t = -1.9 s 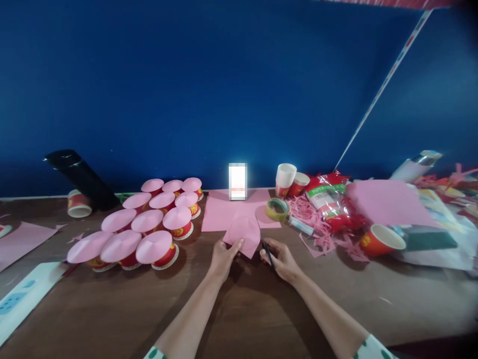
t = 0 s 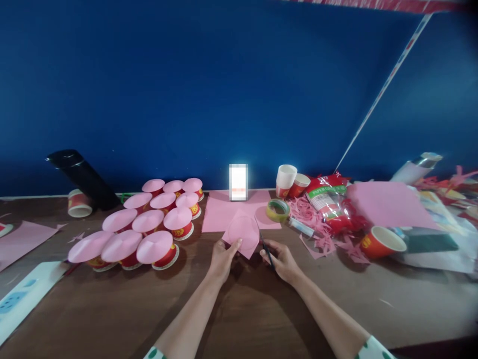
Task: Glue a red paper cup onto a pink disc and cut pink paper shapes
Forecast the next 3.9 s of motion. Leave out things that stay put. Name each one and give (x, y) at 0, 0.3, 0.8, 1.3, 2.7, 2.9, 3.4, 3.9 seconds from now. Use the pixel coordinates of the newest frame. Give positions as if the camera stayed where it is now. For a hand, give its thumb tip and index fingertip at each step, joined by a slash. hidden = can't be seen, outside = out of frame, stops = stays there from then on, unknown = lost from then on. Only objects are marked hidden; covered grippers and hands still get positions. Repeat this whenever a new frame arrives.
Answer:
small pink paper piece: (243, 234) (243, 234) (243, 234) (244, 235) (244, 234) (243, 234) (243, 234) (248, 243)
left hand: (242, 240)/(241, 237) (241, 240)/(240, 237) (241, 240)/(242, 237) (243, 241)/(245, 235) (242, 240)/(242, 234) (241, 239)/(241, 233) (240, 240)/(241, 235) (241, 239)/(234, 228)
right hand: (261, 252)/(257, 247) (261, 252)/(256, 246) (262, 252)/(257, 247) (262, 252)/(257, 244) (262, 251)/(257, 245) (262, 251)/(257, 244) (262, 251)/(256, 246) (265, 244)/(263, 238)

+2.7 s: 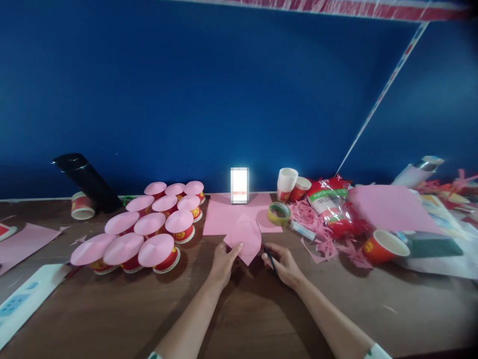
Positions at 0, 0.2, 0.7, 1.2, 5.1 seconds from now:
black-handled scissors: (267, 251) (266, 251) (265, 250) (271, 244) (269, 237)
left hand: (243, 243)/(243, 238) (243, 243)/(242, 237) (241, 243)/(242, 239) (242, 243)/(235, 231) unknown
right hand: (263, 255)/(258, 249) (263, 255)/(258, 248) (263, 254)/(258, 249) (266, 248)/(264, 241) (264, 242)/(261, 236)

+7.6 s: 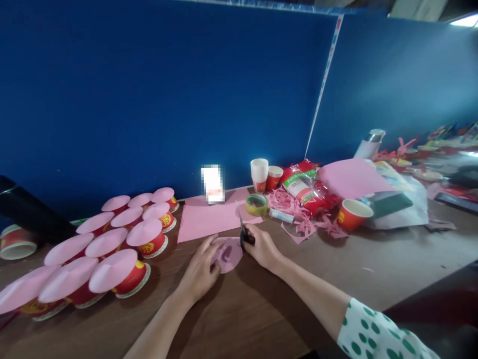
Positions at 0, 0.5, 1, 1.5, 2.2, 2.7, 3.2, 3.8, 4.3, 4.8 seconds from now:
small pink paper piece: (228, 253) (230, 256) (224, 250) (221, 247) (208, 226) (212, 227) (205, 227) stops
black-handled scissors: (243, 229) (238, 233) (246, 229) (249, 224) (240, 209) (234, 227) (230, 230) stops
left hand: (218, 260)/(224, 240) (227, 265)/(221, 244) (221, 253)/(217, 239) (214, 249)/(214, 250) (211, 232)/(205, 233) (211, 232)/(208, 232) (207, 230)/(202, 236) (207, 232)/(205, 232) stops
right hand: (245, 241)/(242, 233) (245, 246)/(240, 234) (247, 239)/(243, 227) (246, 235)/(246, 226) (235, 224)/(237, 213) (229, 235)/(229, 225) (226, 241)/(223, 232) stops

